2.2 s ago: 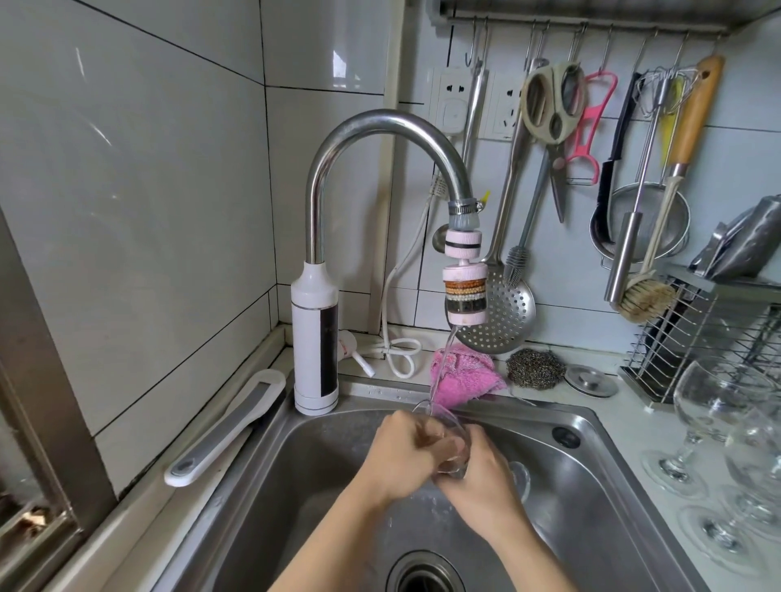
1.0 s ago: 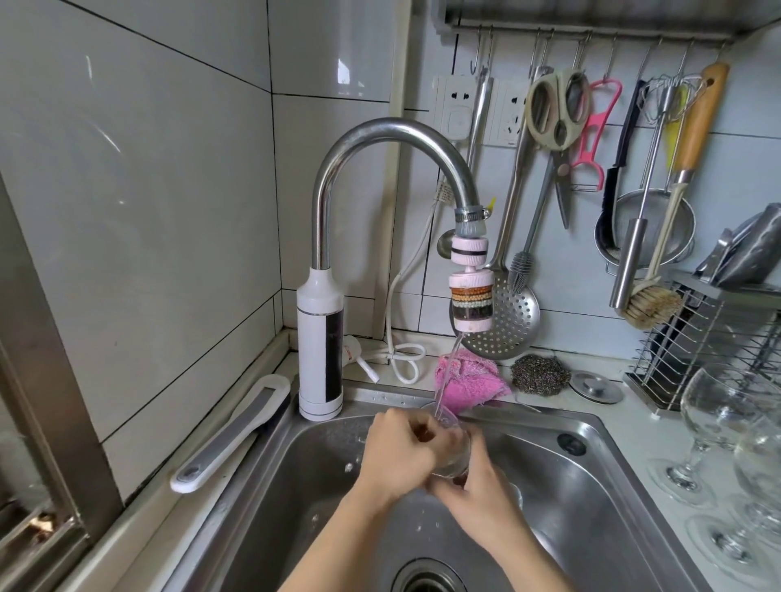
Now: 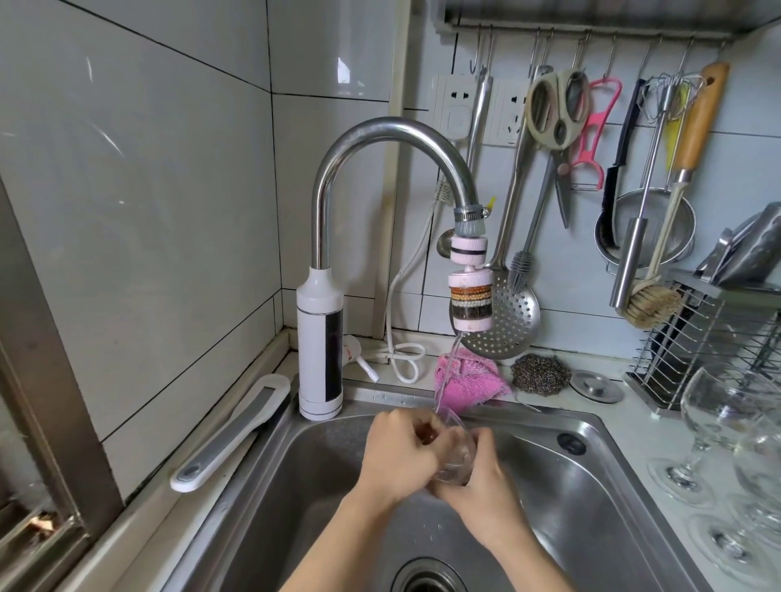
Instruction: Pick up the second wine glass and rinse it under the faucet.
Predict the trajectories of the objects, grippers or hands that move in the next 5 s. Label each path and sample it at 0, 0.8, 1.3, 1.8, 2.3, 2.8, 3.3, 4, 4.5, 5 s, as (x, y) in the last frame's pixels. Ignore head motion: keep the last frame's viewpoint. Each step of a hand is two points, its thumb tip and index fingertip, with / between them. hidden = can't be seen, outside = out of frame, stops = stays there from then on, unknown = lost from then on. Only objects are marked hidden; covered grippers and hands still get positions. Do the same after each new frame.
clear wine glass: (456, 452) (455, 451) (442, 467) (435, 455) (445, 444) (442, 454) (441, 451) (449, 463) (445, 468) (443, 467)
left hand: (458, 431)/(450, 444) (463, 440)/(460, 449) (474, 431)/(432, 417) (417, 382)/(404, 402) (479, 425)/(429, 390) (471, 419)/(425, 390) (458, 393)/(425, 385) (468, 407)/(441, 391) (480, 423)/(435, 391) (450, 398)/(422, 390)
right hand: (421, 489)/(458, 451) (432, 483)/(458, 439) (420, 487)/(413, 456) (432, 492)/(437, 504) (437, 487)/(430, 498) (438, 520)/(428, 501) (432, 503)/(423, 486) (444, 484)/(434, 488) (438, 487)/(432, 475) (436, 516)/(431, 496)

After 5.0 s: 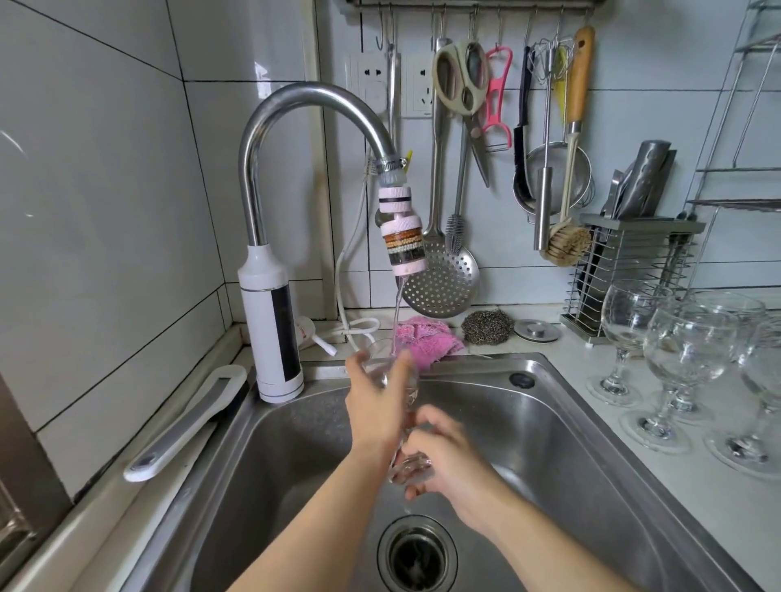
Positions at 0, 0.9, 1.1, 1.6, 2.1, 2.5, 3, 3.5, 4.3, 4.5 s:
left hand: (404, 351)/(378, 351) (394, 346)/(376, 359) (371, 347)/(377, 354) (431, 367)/(383, 349) (434, 372)/(380, 350) (430, 363)/(384, 354) (432, 362)/(388, 356) (416, 354)/(392, 361) (400, 349)/(376, 358) (410, 353)/(377, 346)
right hand: (403, 455)/(397, 438) (389, 444)/(392, 447) (397, 452)/(389, 440) (405, 446)/(399, 447) (408, 448)/(392, 443) (396, 443)/(393, 446) (406, 446)/(394, 448) (399, 427)/(393, 448) (405, 445)/(396, 448) (404, 442)/(409, 444)

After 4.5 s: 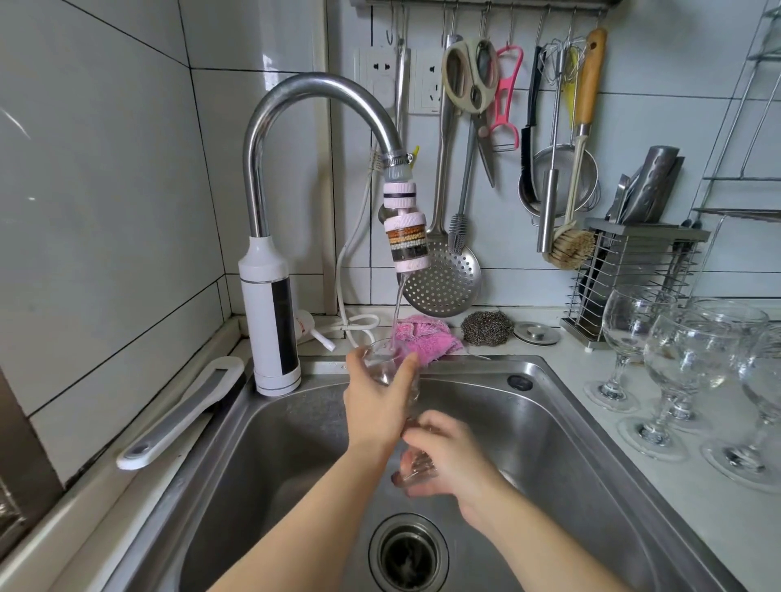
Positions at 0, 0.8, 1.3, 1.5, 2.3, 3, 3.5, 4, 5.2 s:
clear wine glass: (404, 409) (413, 388) (441, 407) (438, 405) (402, 387) (411, 384) (399, 418) (424, 400) (409, 412)
left hand: (408, 350)/(375, 343) (442, 371)/(426, 374) (426, 414)/(451, 378) (412, 417)/(445, 378) (382, 363)/(415, 380) (415, 360)/(429, 380) (374, 365)/(397, 379) (430, 378)/(435, 388) (376, 334)/(421, 355)
right hand: (400, 440)/(404, 442) (406, 431)/(398, 436) (496, 367)/(463, 401) (463, 375)/(458, 400) (402, 410)/(417, 407) (401, 420)/(434, 397) (387, 478)/(407, 441) (403, 452)/(432, 417) (392, 482)/(418, 423)

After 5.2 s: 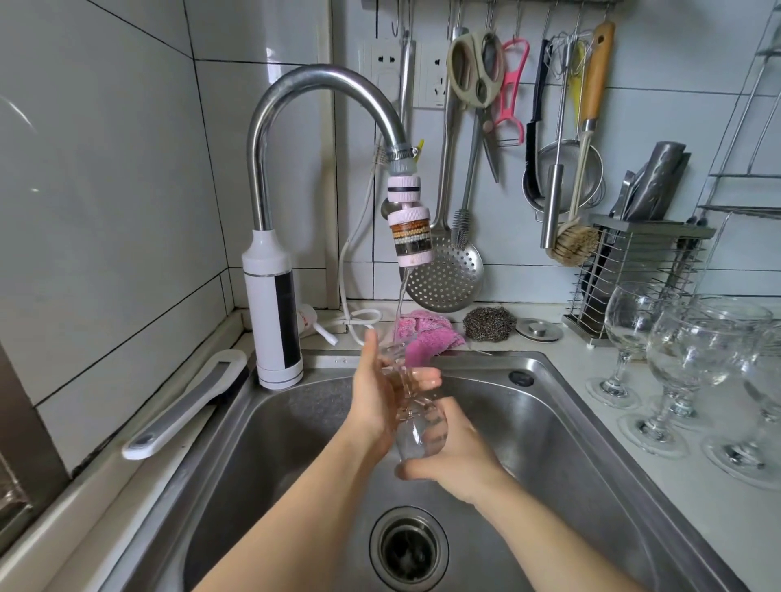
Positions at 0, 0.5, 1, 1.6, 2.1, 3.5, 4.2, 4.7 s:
left hand: (379, 328)/(423, 350) (400, 355)/(413, 370) (404, 348)/(416, 353) (387, 359)/(392, 355) (398, 353)/(402, 359) (390, 347)/(414, 354) (309, 333)/(333, 337) (305, 330)/(333, 324)
right hand: (394, 475)/(420, 417) (399, 476)/(421, 425) (408, 469)/(424, 414) (407, 468)/(424, 413) (424, 465)/(434, 409) (402, 463)/(430, 413) stops

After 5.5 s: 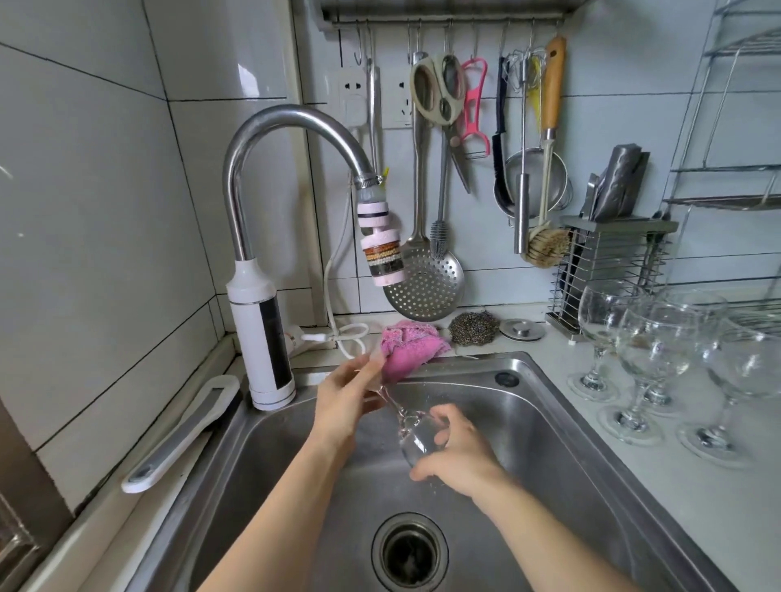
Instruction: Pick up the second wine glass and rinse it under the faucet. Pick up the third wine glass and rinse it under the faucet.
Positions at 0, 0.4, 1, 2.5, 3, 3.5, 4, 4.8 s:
clear wine glass: (405, 419) (466, 379) (725, 410) outside outside outside stops
clear wine glass: (736, 383) (736, 383) (736, 383) (736, 383) (736, 383) (736, 383) (736, 383) (760, 365)
left hand: (387, 356)/(381, 365) (397, 367)/(413, 380) (515, 469)/(514, 479) (522, 520)/(517, 502) (514, 515)/(515, 501) (510, 511)/(512, 498) (506, 508)/(507, 491) (500, 510)/(499, 489)
right hand: (408, 474)/(427, 413) (470, 384)/(512, 364) (695, 403)/(777, 346) outside outside (754, 563)/outside (738, 318)/(776, 271) (740, 345)/outside

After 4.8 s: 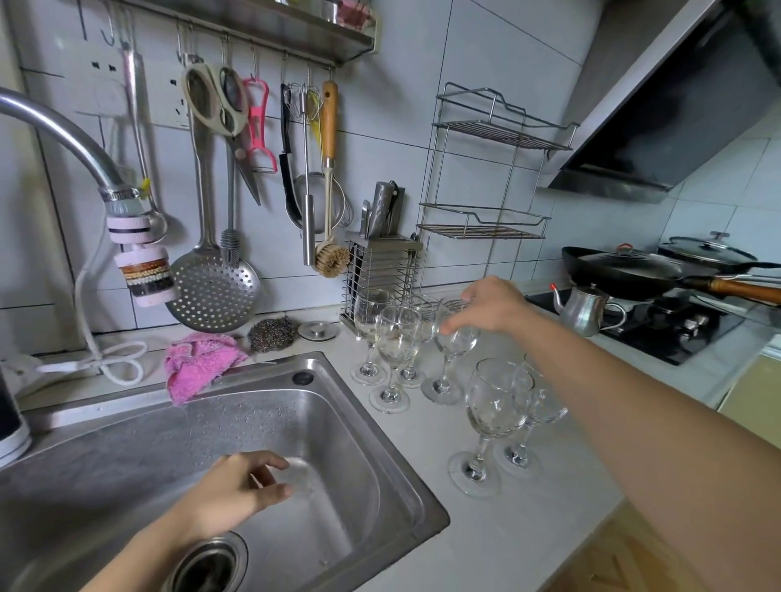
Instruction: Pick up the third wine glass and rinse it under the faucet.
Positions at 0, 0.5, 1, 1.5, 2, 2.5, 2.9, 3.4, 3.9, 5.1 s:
clear wine glass: (453, 344) (476, 241) (272, 383) (210, 418) (201, 426) (196, 436) (199, 438) (198, 438) (194, 437) (202, 400)
white faucet lever: (57, 367) (57, 367) (57, 367) (57, 367) (57, 367) (67, 362) (52, 377) (50, 380) stops
left hand: (288, 496)/(288, 478) (285, 490)/(286, 472) (219, 421)/(227, 429) (202, 401)/(206, 397) (122, 388)/(151, 408) (70, 366)/(76, 370) (75, 382)/(84, 382) (68, 387)/(64, 382) (77, 396)/(86, 396) (198, 419)/(202, 418)
right hand: (438, 334)/(462, 307) (457, 221)/(489, 169) (257, 386)/(282, 306) (194, 421)/(224, 361) (173, 447)/(219, 380) (165, 449)/(213, 386) (166, 448)/(214, 386) (166, 449)/(216, 387) (161, 452)/(211, 388) (220, 422)/(257, 382)

